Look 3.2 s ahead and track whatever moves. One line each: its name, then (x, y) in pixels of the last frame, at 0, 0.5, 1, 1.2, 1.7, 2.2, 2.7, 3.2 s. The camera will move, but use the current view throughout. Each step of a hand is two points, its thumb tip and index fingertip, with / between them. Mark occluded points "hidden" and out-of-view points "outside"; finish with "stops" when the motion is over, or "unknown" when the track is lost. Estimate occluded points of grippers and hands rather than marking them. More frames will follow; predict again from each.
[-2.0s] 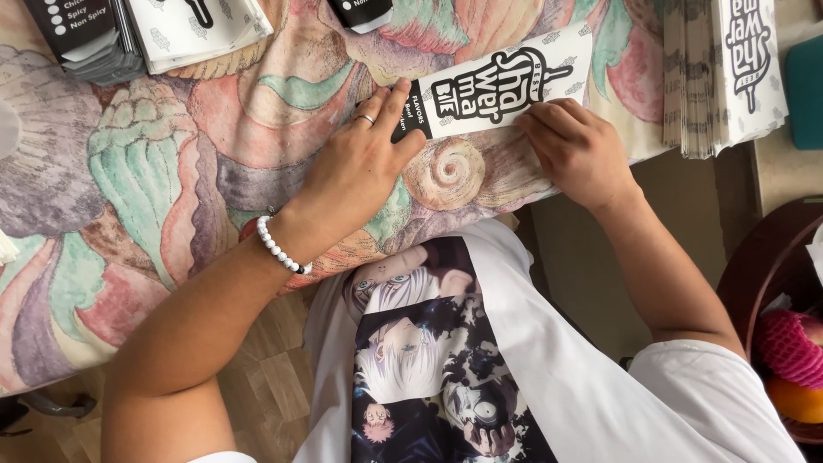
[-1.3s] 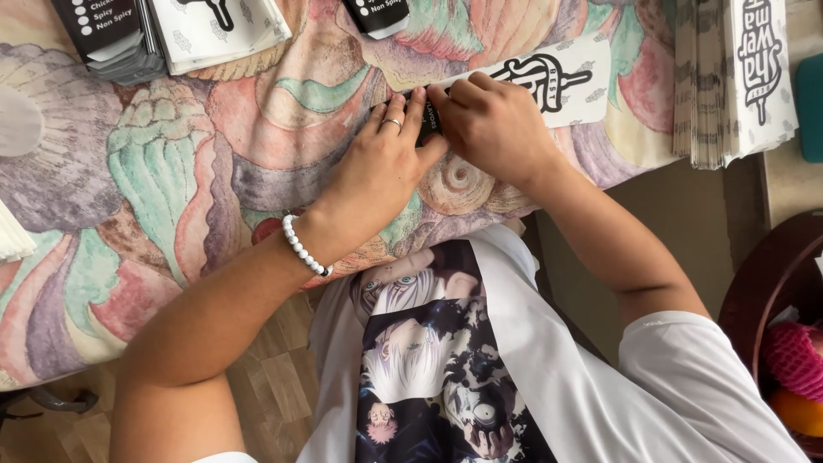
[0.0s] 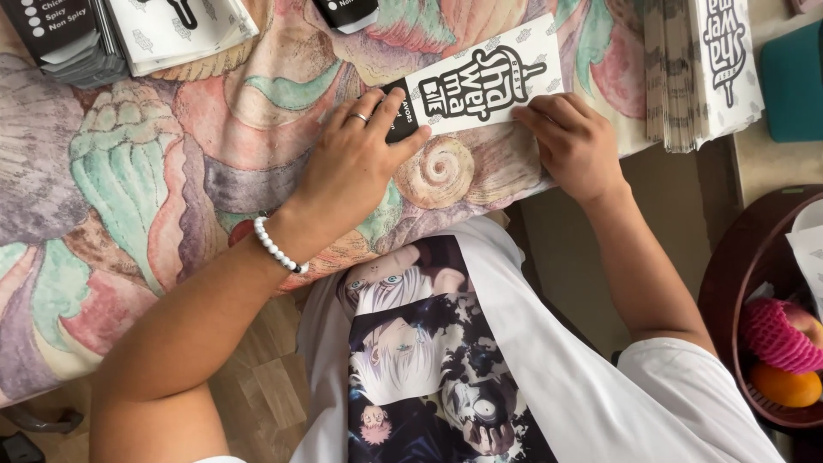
folded shawarma paper wrapper: (465, 85) (466, 88) (466, 88) (464, 88) (463, 87) (463, 87) (468, 89) (504, 88)
left hand: (370, 146)/(428, 131) (386, 136)/(418, 133) (414, 130)/(425, 121) (407, 132)/(425, 125) (387, 138)/(453, 117) (383, 135)/(416, 110) (423, 101)/(404, 81) (465, 76)/(451, 87)
right hand: (547, 112)/(519, 112) (533, 118)/(521, 113) (508, 99)/(492, 83) (461, 87)/(438, 63) (579, 38)/(563, 37) (543, 118)/(537, 121) (545, 118)/(539, 125) (513, 108)/(531, 68)

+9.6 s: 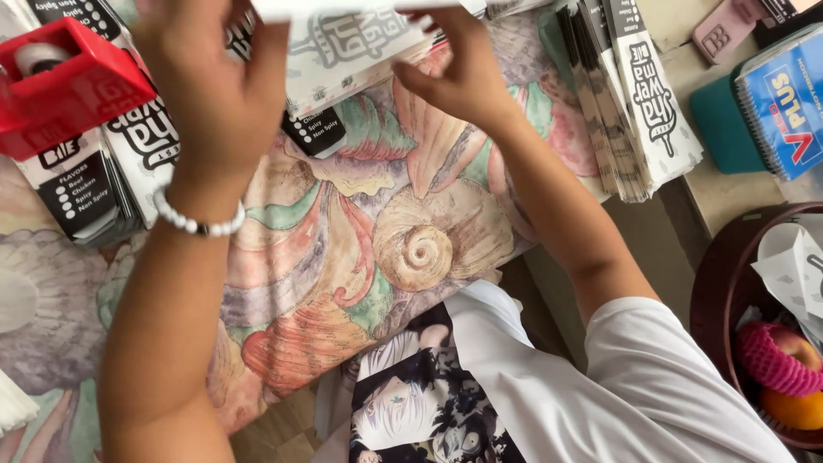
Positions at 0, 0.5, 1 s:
unfolded printed wrapper sheet: (360, 6) (394, 99) (391, 109)
right hand: (397, 62)/(402, 11) (486, 86)/(484, 64) (525, 98)/(529, 79)

